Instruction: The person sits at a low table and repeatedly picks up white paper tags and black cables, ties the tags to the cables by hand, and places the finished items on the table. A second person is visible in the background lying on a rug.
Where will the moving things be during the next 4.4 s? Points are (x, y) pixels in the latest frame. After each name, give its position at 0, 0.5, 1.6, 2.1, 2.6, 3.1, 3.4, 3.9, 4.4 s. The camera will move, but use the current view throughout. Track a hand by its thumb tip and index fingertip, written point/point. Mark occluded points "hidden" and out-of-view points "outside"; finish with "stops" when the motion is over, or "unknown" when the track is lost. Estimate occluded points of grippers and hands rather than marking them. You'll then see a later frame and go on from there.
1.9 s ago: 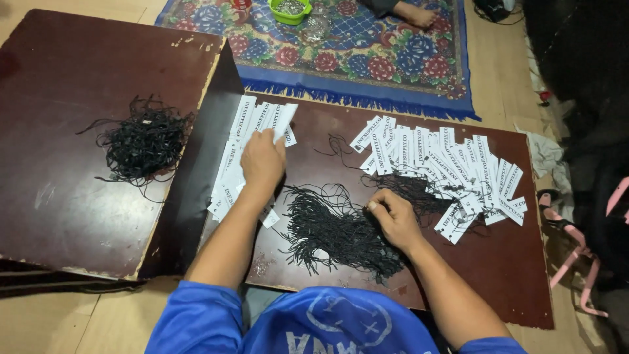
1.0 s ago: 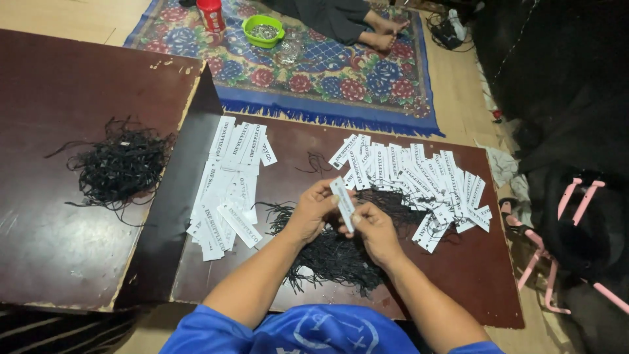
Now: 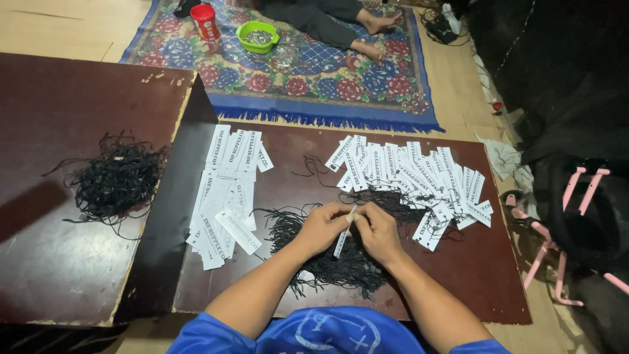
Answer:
left hand: (351, 217)/(353, 208) (349, 217)/(353, 207) (350, 217)/(354, 208) (347, 217)/(349, 217) (345, 218)/(344, 221) stops

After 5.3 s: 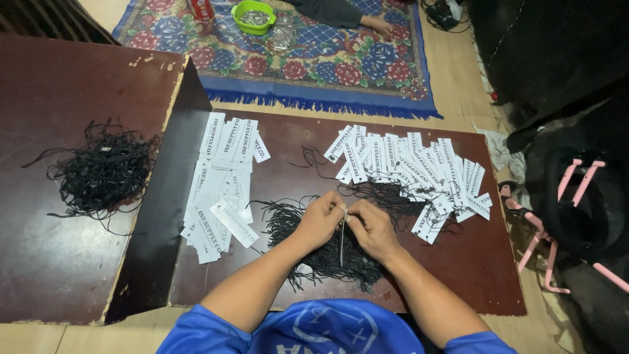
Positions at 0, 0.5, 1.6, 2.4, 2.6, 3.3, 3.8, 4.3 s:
white printed paper tag: (343, 237) (346, 235) (346, 234) (343, 231) (343, 231) (343, 199) (342, 196) (350, 190)
left hand: (341, 205)/(342, 211) (345, 207)/(345, 211) (344, 202)/(346, 208) (338, 196)/(341, 201) (338, 197)/(339, 200) (331, 191)/(330, 191) (347, 217)/(351, 207) (337, 201)/(333, 203)
right hand: (347, 215)/(345, 216) (349, 213)/(348, 216) (349, 214)/(344, 203) (353, 213)/(355, 205) (355, 213)/(358, 209) (352, 212)/(353, 214) (354, 210)/(356, 204) (358, 204)/(356, 202)

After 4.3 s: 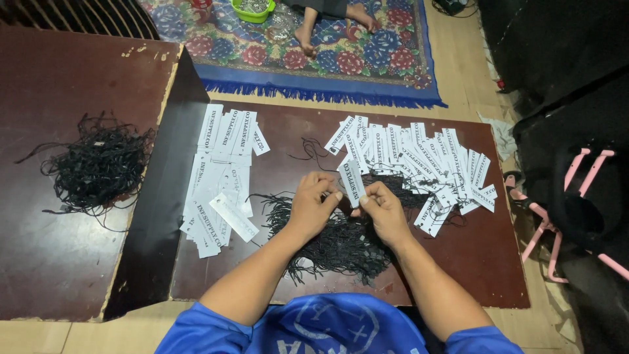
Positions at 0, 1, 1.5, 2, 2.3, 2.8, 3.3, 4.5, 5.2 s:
white printed paper tag: (352, 183) (359, 177) (363, 172) (366, 169) (375, 166) (415, 150) (454, 151) hidden hidden
thin black cord: (354, 207) (356, 206) (355, 201) (355, 199) (359, 199) (406, 188) (441, 188) hidden hidden
left hand: (338, 194)/(335, 196) (348, 203)/(348, 197) (336, 193)/(338, 197) (329, 200)/(340, 200) (326, 199)/(338, 197) (328, 198)/(337, 193) (330, 195)/(335, 191) (336, 198)/(341, 196) (335, 198)/(340, 195)
right hand: (360, 197)/(358, 195) (362, 194)/(364, 193) (367, 191)/(370, 190) (369, 190)/(371, 188) (376, 187)/(377, 186) (418, 175)/(429, 165) (464, 175)/(465, 169) (341, 216)/(351, 218) (354, 203)/(352, 201)

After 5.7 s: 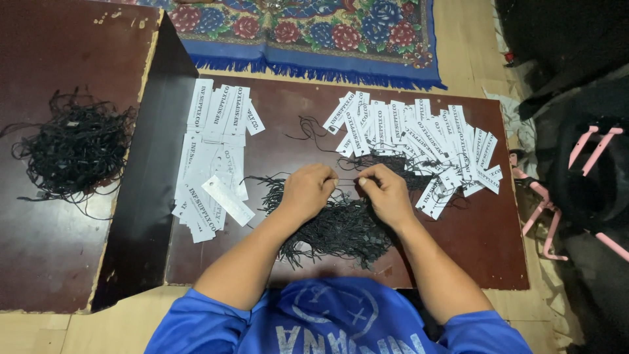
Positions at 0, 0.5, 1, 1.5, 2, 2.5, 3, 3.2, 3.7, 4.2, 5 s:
left hand: (335, 181)/(335, 180) (346, 189)/(343, 189) (331, 173)/(331, 175) (327, 168)/(325, 168) (347, 185)/(352, 172) (347, 189)/(348, 185) (342, 182)/(341, 185) (343, 183)/(341, 187) stops
right hand: (362, 180)/(358, 176) (344, 189)/(342, 187) (384, 165)/(377, 171) (363, 178)/(362, 183) (343, 196)/(341, 187) (354, 185)/(352, 189) (352, 187)/(350, 188) (348, 191)/(349, 188) (352, 186)/(351, 192) stops

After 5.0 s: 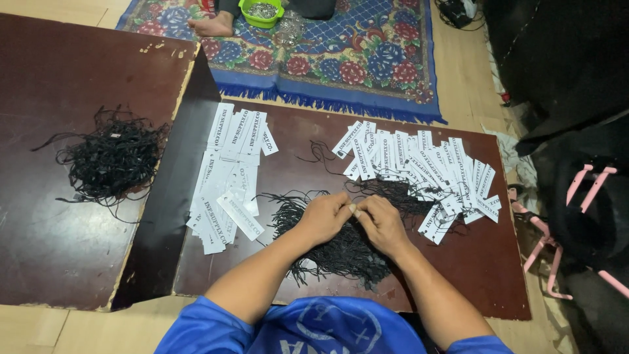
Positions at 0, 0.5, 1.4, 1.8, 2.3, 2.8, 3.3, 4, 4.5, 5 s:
left hand: (352, 207)/(347, 212) (352, 207)/(349, 211) (354, 210)/(350, 211) (354, 208)/(350, 211) (337, 193)/(333, 192) (255, 151)/(248, 148) (238, 145)/(227, 143) (244, 148)/(229, 145) (240, 149)/(232, 148) (234, 121)/(239, 122)

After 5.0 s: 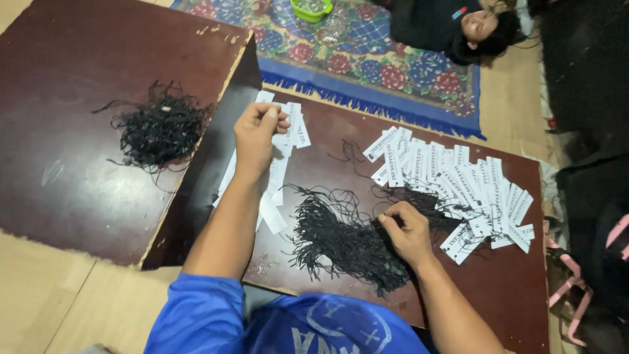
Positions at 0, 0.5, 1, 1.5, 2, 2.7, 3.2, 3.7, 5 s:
white printed paper tag: (270, 210) (270, 210) (277, 207) (278, 189) (347, 188) (358, 208) (359, 215) (363, 222) (368, 217)
left hand: (274, 111)/(279, 111) (269, 192)/(250, 174) (266, 200)/(249, 180) (279, 171)/(274, 167) (351, 175)/(356, 154) (367, 193)/(378, 187) (366, 198)/(377, 197) (366, 193)/(378, 192) (378, 202)/(382, 198)

